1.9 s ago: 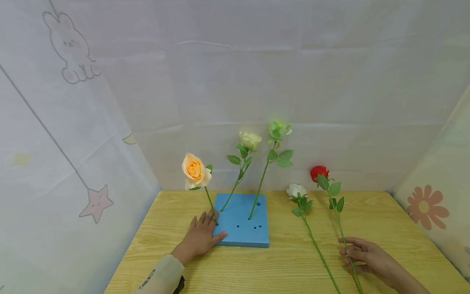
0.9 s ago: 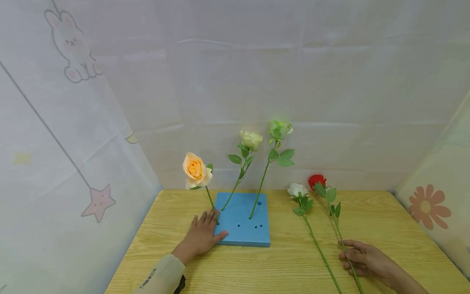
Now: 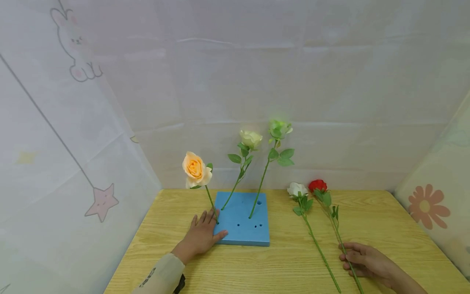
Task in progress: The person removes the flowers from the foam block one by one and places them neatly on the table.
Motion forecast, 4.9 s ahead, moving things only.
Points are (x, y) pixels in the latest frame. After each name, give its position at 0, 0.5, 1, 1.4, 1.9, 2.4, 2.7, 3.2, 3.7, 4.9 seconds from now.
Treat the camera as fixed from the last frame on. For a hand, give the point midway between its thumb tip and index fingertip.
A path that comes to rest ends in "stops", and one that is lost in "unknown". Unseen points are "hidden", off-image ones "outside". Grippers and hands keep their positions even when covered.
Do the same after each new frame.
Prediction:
right hand: (337, 251) (338, 251) (339, 244) (335, 236) (324, 231) (311, 223) (304, 221) (294, 218) (285, 214) (258, 210)

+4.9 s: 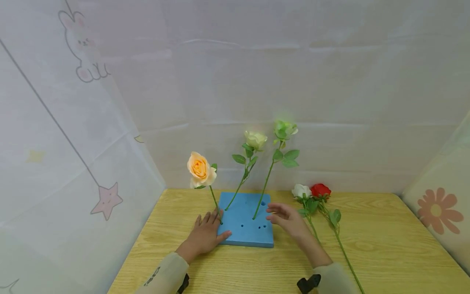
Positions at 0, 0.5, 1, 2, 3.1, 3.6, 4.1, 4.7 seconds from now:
right hand: (262, 210) (254, 208) (244, 205) (230, 199) (212, 197) (208, 198) (206, 201) (207, 202)

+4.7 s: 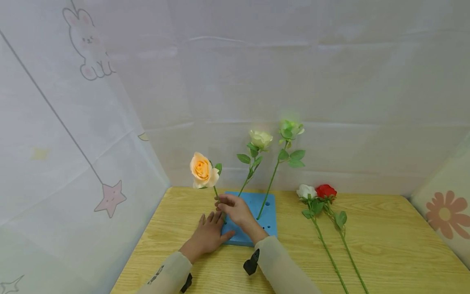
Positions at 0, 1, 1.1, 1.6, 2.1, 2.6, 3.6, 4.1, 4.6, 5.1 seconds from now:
peach rose: (213, 185) (218, 182) (219, 179) (232, 165) (245, 171) (255, 174) (287, 183) (301, 185) (317, 190) (335, 193)
right hand: (211, 201) (213, 197) (214, 195) (223, 190) (236, 194) (249, 199) (280, 207) (295, 211) (311, 215) (328, 217)

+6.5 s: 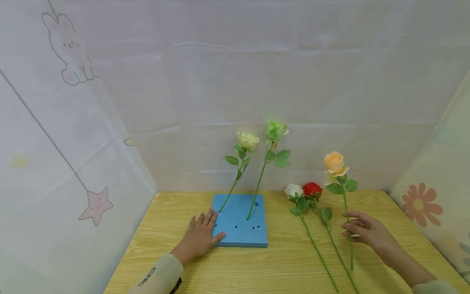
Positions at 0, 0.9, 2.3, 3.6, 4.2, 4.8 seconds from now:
peach rose: (344, 194) (356, 195) (355, 208) (354, 212) stops
right hand: (340, 218) (352, 219) (353, 226) (355, 230) (355, 224) (332, 206)

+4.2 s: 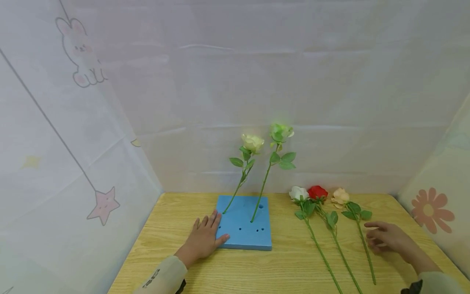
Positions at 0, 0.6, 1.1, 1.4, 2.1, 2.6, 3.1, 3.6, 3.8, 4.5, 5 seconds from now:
right hand: (361, 228) (338, 210) (319, 205) (311, 202) (297, 198) (290, 197) (281, 195) (272, 192) (268, 191) (261, 188) (258, 187)

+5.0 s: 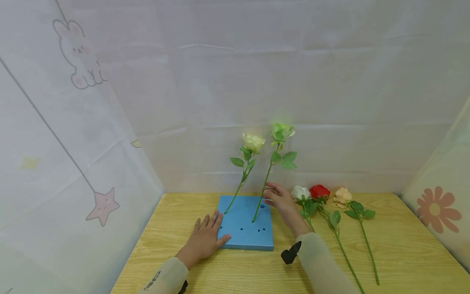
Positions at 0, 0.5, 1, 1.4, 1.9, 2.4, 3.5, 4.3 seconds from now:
light green rose: (271, 164) (271, 164) (270, 164) (270, 164) (271, 163) (271, 161) (285, 160) (322, 165)
right hand: (259, 187) (255, 187) (254, 187) (254, 187) (254, 186) (255, 184) (271, 186) (313, 194)

